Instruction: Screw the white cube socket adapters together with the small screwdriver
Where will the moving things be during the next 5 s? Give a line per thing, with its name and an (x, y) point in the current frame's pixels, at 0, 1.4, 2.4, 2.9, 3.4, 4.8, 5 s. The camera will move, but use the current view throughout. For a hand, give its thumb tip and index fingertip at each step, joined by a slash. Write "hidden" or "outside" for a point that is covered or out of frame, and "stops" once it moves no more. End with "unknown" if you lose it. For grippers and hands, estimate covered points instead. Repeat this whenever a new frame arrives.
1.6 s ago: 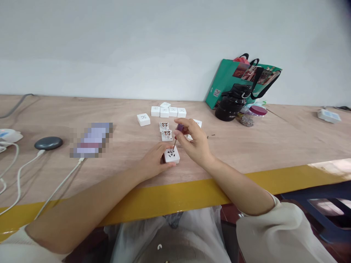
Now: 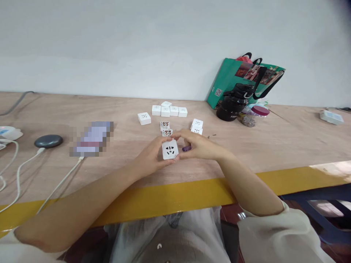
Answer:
small purple-handled screwdriver: (187, 148) (182, 145) (176, 140) (178, 138) (177, 134) (180, 134) (181, 133)
white cube socket adapter: (170, 150) (173, 158) stops
left hand: (174, 160)/(172, 140) (176, 167)/(175, 152) stops
right hand: (176, 161)/(168, 141) (188, 127)/(177, 130) (175, 133)/(172, 130) (179, 132)/(174, 126) (174, 135)/(173, 127) (176, 135)/(174, 121) (181, 133)/(178, 122)

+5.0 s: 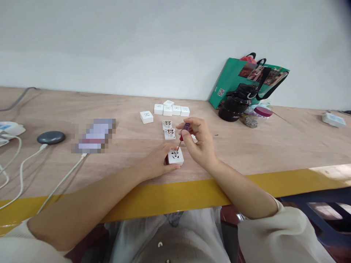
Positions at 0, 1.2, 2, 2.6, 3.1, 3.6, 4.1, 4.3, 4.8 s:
small purple-handled screwdriver: (184, 132) (183, 133) (188, 131) (188, 137) (181, 140) (176, 143) (176, 145) (176, 147) (211, 131)
white cube socket adapter: (175, 156) (175, 156) (175, 154) (169, 147) (168, 143) (165, 138) (166, 138) (167, 140) (175, 153)
left hand: (179, 166)/(178, 150) (179, 166)/(178, 150) (179, 161)/(178, 147) (168, 137)/(173, 144) (164, 133)/(174, 139) (156, 129)/(169, 134) (160, 129)/(172, 135) (163, 131)/(173, 136) (178, 161)/(176, 143)
right hand: (184, 132)/(182, 121) (181, 135)/(177, 120) (185, 131)/(187, 115) (176, 145)/(174, 132) (175, 139)/(175, 141) (171, 144)/(172, 146) (174, 142)/(174, 146) (173, 143)/(174, 149) (221, 112)/(212, 125)

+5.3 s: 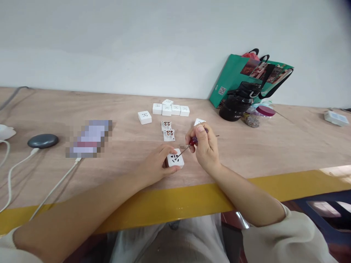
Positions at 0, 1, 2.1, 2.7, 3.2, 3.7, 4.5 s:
small purple-handled screwdriver: (191, 143) (179, 140) (180, 132) (178, 130) stops
right hand: (198, 126)/(194, 137) (179, 133)/(164, 128) (181, 131)/(170, 124) (179, 130)/(172, 123) (179, 130)/(171, 123) (180, 130)/(173, 124) (180, 133)/(173, 124)

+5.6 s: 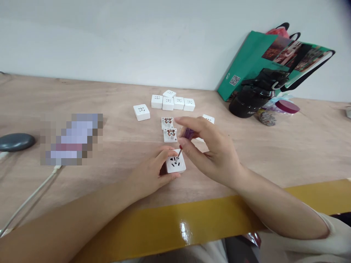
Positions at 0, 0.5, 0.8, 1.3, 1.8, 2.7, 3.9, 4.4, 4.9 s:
small purple-handled screwdriver: (186, 137) (187, 139) (185, 136) (191, 137) (190, 137) (232, 118) (247, 144) (230, 127) (229, 128)
white cube socket adapter: (175, 162) (176, 162) (175, 162) (176, 160) (177, 161) (176, 157) (225, 130) (223, 121) (220, 123)
white socket base with copper contacts: hidden hidden hidden hidden hidden hidden (182, 159) (179, 155) (174, 151)
left hand: (178, 173)/(177, 155) (177, 172)/(177, 154) (177, 173)/(177, 158) (178, 172)/(179, 155) (179, 171)/(179, 151) (179, 167)/(176, 148) (173, 162)/(179, 147) (171, 157)/(177, 145) (169, 151)/(173, 140)
right hand: (187, 141)/(175, 128) (187, 143)/(177, 126) (184, 139)/(177, 125) (192, 139)/(185, 124) (191, 138)/(188, 124) (243, 114)/(242, 92) (224, 120)/(228, 129) (224, 125)/(224, 118) (223, 125)/(222, 123)

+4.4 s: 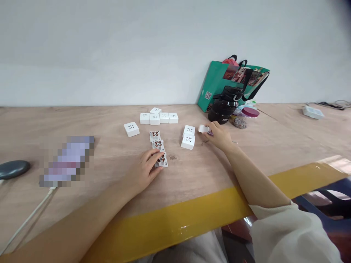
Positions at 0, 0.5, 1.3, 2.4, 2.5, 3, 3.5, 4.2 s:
small purple-handled screwdriver: (211, 134) (209, 135) (219, 134) (177, 168) (177, 165) (171, 163) (170, 158) (175, 155)
white cube socket adapter: (132, 129) (132, 129) (132, 147) (172, 178) stops
left hand: (162, 166)/(166, 154) (159, 161)/(162, 151) (135, 153)/(132, 146) (172, 189)/(174, 167) (172, 189)/(175, 167) (173, 188)/(178, 173) stops
right hand: (206, 133)/(205, 127) (204, 133)/(204, 131) (211, 126)/(211, 132) (180, 158)/(172, 164) (182, 157)/(167, 158) (164, 169)/(158, 162) (166, 160)/(163, 150) (171, 157)/(168, 150)

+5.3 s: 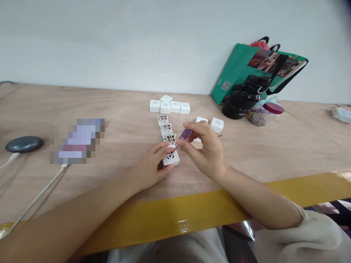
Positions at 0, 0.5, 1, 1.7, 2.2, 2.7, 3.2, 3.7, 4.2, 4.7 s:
small purple-handled screwdriver: (184, 137) (185, 136) (182, 137) (181, 138) (184, 137) (185, 136) (192, 138) (189, 136) (213, 132) (180, 159)
white cube socket adapter: (171, 156) (175, 164) (174, 163) (175, 163) (175, 163) (176, 163) (174, 162) (175, 161) (175, 159) (170, 156)
left hand: (172, 165)/(175, 152) (176, 173)/(178, 159) (176, 172)/(179, 158) (176, 173)/(179, 157) (177, 173)/(180, 156) (180, 173)/(181, 154) (178, 170)/(178, 153) (178, 173)/(177, 151) (179, 169)/(178, 151) (173, 156)/(171, 139)
right hand: (180, 141)/(181, 126) (184, 136)/(177, 121) (178, 138)/(175, 130) (178, 142)/(175, 130) (184, 141)/(179, 124) (185, 138)/(184, 117) (188, 141)/(193, 120) (184, 139)/(188, 119) (211, 135)/(215, 114) (178, 158)/(166, 150)

